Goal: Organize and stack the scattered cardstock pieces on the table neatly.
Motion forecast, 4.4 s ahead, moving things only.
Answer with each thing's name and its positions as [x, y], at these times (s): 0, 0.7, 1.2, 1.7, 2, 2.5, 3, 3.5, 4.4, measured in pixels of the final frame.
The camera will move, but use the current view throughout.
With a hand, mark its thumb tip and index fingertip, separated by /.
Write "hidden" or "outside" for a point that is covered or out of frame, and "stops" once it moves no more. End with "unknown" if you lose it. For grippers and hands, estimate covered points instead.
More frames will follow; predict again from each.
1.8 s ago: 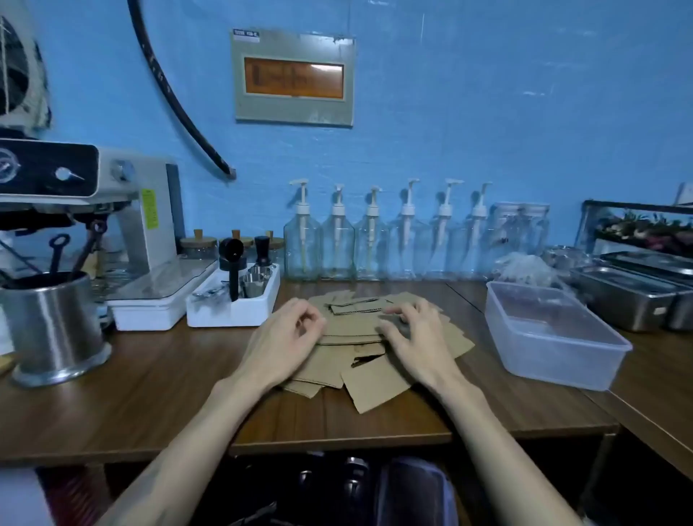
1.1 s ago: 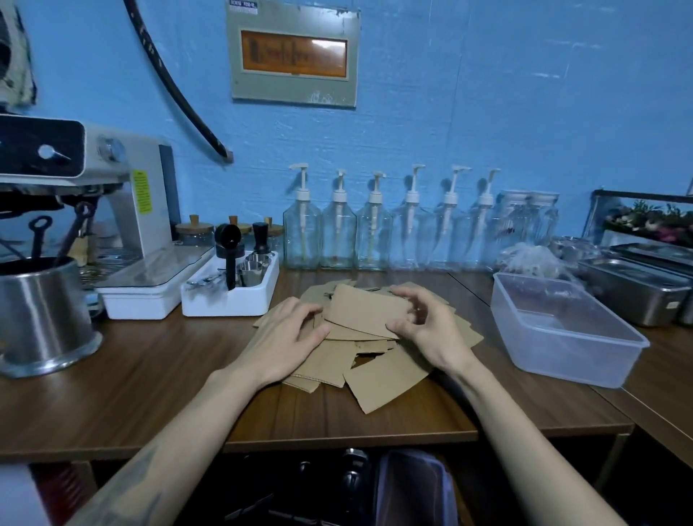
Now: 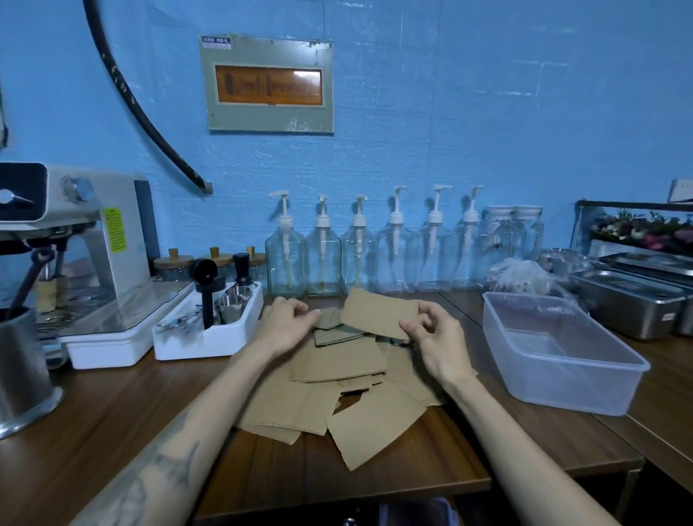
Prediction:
brown cardstock piece: [379, 314] [378, 315] [362, 329] [362, 333] [378, 313] [382, 306] [392, 293] [378, 314] [364, 316]
brown cardstock piece: [323, 319] [320, 314] [314, 319] [351, 332] hidden hidden hidden hidden hidden
brown cardstock piece: hidden hidden hidden hidden [335, 338] [345, 335] [346, 329] [348, 328] hidden
left hand: [320, 310]/[307, 311] [302, 331]/[300, 310] [287, 327]/[286, 316] [320, 338]/[331, 308] [309, 325]/[319, 312] [330, 341]/[314, 332] [328, 346]/[312, 322] [317, 335]/[314, 311] [312, 323]/[313, 304]
right hand: [403, 320]/[407, 308] [402, 319]/[406, 305] [390, 332]/[394, 311] [381, 336]/[381, 318] [401, 321]/[401, 311] [402, 309]/[407, 303] [412, 303]/[416, 298] [388, 316]/[380, 306] [383, 323]/[380, 296]

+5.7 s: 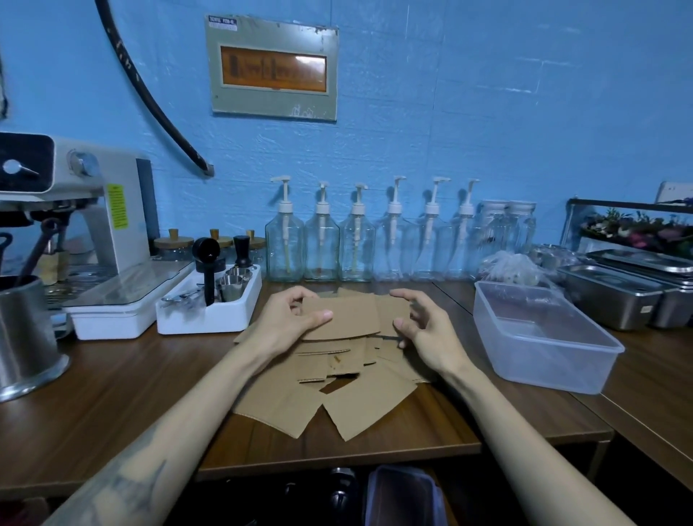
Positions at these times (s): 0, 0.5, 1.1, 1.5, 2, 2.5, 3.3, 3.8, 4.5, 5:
brown cardstock piece: [390, 314] [376, 318] [396, 298] [398, 309] [401, 304] [402, 312] [395, 309] [397, 309] [396, 310] [402, 311]
brown cardstock piece: [341, 318] [363, 315] hidden hidden hidden hidden hidden hidden hidden hidden
brown cardstock piece: hidden hidden [319, 339] [320, 341] [323, 314] [375, 311] hidden hidden hidden hidden
brown cardstock piece: [280, 402] [280, 402] [280, 402] [280, 402] [280, 402] [280, 402] [280, 402] [280, 402] [253, 413] [333, 322]
left hand: [331, 316]/[321, 309] [364, 321]/[347, 273] [320, 320]/[316, 313] [334, 351]/[323, 329] [308, 311]/[312, 296] [371, 310]/[358, 286] [334, 301]/[337, 283] [285, 338]/[286, 335] [272, 416]/[264, 372] [326, 320]/[325, 299]
right hand: [399, 320]/[390, 297] [380, 325]/[383, 292] [417, 307]/[416, 276] [419, 314]/[420, 285] [423, 311]/[423, 282] [430, 314]/[412, 292] [420, 311]/[416, 289] stops

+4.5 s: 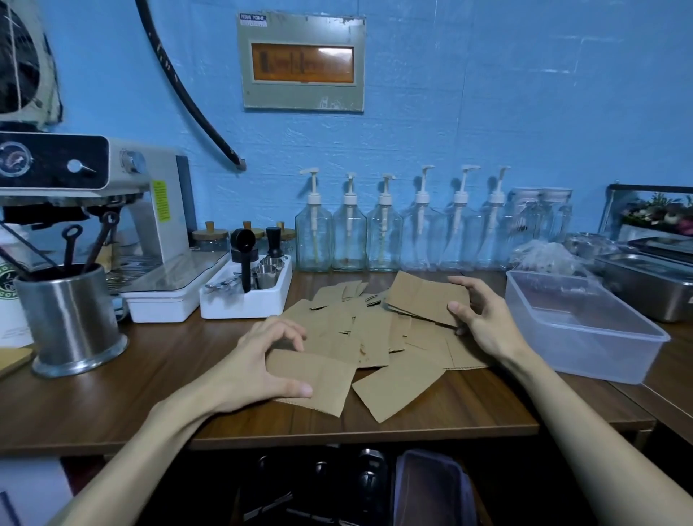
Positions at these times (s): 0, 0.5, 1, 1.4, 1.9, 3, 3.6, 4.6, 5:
brown cardstock piece: [427, 298] [433, 299] [429, 300] [426, 304] [433, 303] [421, 299] [426, 312] [434, 312] [429, 311]
brown cardstock piece: [309, 382] [369, 308] [374, 313] [369, 278] [390, 300] hidden hidden hidden hidden
stained brown cardstock piece: [371, 337] [371, 337] [371, 337] [371, 337] [371, 337] [371, 337] [369, 353] [376, 294] [409, 311]
left hand: [312, 394]/[302, 354] [359, 307]/[358, 287] [364, 325]/[369, 292] [357, 289]/[339, 266] [383, 310]/[390, 286] [373, 300]/[376, 280] [382, 365]/[380, 319] [348, 280]/[347, 270] [377, 304]/[368, 300]
right hand: [452, 302]/[448, 280] [452, 302]/[448, 280] [450, 305]/[448, 278] [448, 307]/[446, 282] [448, 308]/[446, 280] [446, 305]/[443, 279] [451, 316]/[449, 290] [451, 315]/[450, 289] [457, 338]/[441, 293]

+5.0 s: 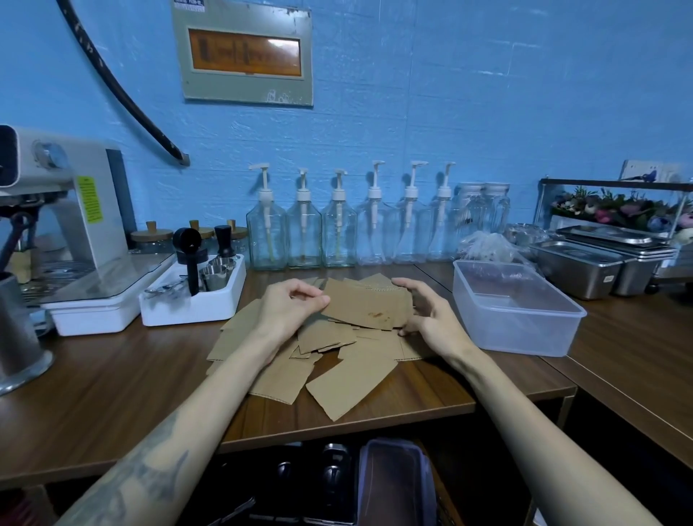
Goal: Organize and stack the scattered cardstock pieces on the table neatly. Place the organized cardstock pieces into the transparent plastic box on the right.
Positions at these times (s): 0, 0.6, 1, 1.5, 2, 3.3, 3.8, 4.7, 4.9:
brown cardstock piece: [381, 303] [372, 308] [376, 306] [381, 317] [384, 326] [377, 332] [460, 275] [506, 275] [497, 295]
brown cardstock piece: [350, 383] [350, 383] [350, 383] [363, 378] [354, 326] hidden hidden hidden hidden
left hand: [330, 300]/[321, 296] [329, 313]/[329, 305] [343, 356]/[338, 351] [356, 409]/[349, 358] [333, 334]/[333, 314] [370, 330]/[370, 302] [402, 298]/[398, 276] [460, 272]/[466, 277] [461, 282]/[450, 278]
right hand: [408, 328]/[392, 284] [393, 310]/[392, 283] [400, 310]/[399, 285] [404, 320]/[404, 292] [404, 328]/[397, 297] [384, 327]/[384, 302] [472, 275]/[475, 258] [513, 274]/[517, 262] [502, 291]/[504, 278]

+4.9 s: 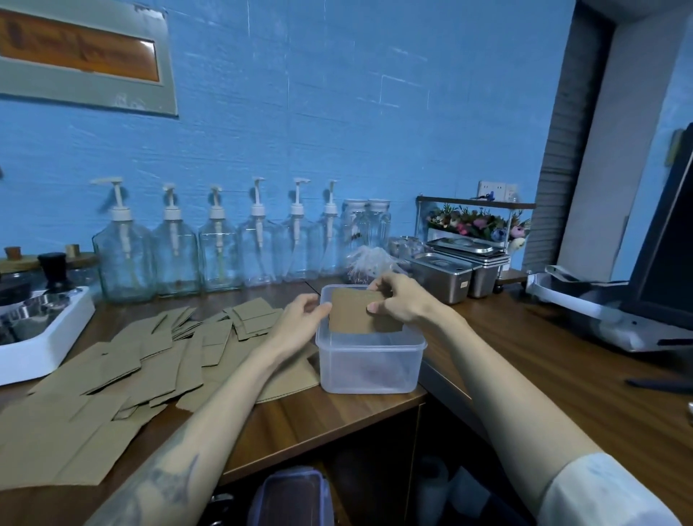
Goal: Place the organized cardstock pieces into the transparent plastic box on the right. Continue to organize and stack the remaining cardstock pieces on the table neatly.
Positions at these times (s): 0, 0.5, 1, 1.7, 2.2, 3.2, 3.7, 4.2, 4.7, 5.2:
brown cardstock piece: hidden hidden hidden hidden [99, 446] [99, 446] [92, 436] [97, 421] [106, 397] [145, 336]
left hand: [328, 301]/[322, 297] [331, 310]/[333, 309] [334, 310]/[334, 307] [310, 304]/[309, 302] [176, 336]/[183, 330] [87, 408]/[88, 389] [85, 407]/[82, 390] [72, 402]/[72, 397] [75, 397]/[65, 399] [90, 394]/[91, 374]
right hand: [368, 307]/[370, 294] [364, 310]/[368, 299] [368, 308]/[367, 293] [336, 287]/[337, 274] [213, 336]/[213, 322] [92, 446]/[123, 415] [94, 458]/[132, 420] [131, 405]/[141, 398] [144, 377]/[143, 360] [143, 363]/[162, 332]

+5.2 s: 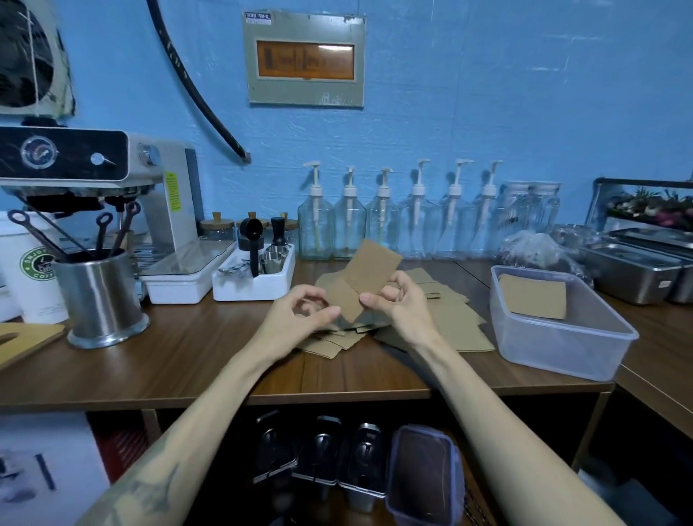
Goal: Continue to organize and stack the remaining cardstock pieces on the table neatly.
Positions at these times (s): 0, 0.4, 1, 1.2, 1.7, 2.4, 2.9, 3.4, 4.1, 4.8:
brown cardstock piece: [362, 280] [357, 309] [385, 309] [385, 306] [385, 305] [387, 314] [386, 325] [371, 321] [383, 311] [381, 313]
brown cardstock piece: hidden hidden [311, 320] [307, 320] [310, 321] [355, 308] [376, 320] hidden hidden hidden
brown cardstock piece: hidden hidden hidden hidden hidden hidden hidden [315, 322] [302, 305] [300, 301]
left hand: [338, 311]/[329, 300] [336, 322]/[325, 323] [316, 324]/[299, 308] [317, 331]/[298, 306] [305, 324]/[288, 278] [358, 311]/[358, 289] [383, 326]/[375, 303] [313, 309]/[312, 307] [293, 320]/[286, 299] [300, 281]/[289, 262]
right hand: [362, 299]/[373, 279] [383, 310]/[392, 295] [407, 313]/[412, 308] [406, 310]/[413, 306] [409, 313]/[416, 301] [405, 318]/[404, 300] [388, 324]/[385, 306] [395, 327]/[387, 303] [406, 315]/[404, 294] [404, 317]/[407, 293]

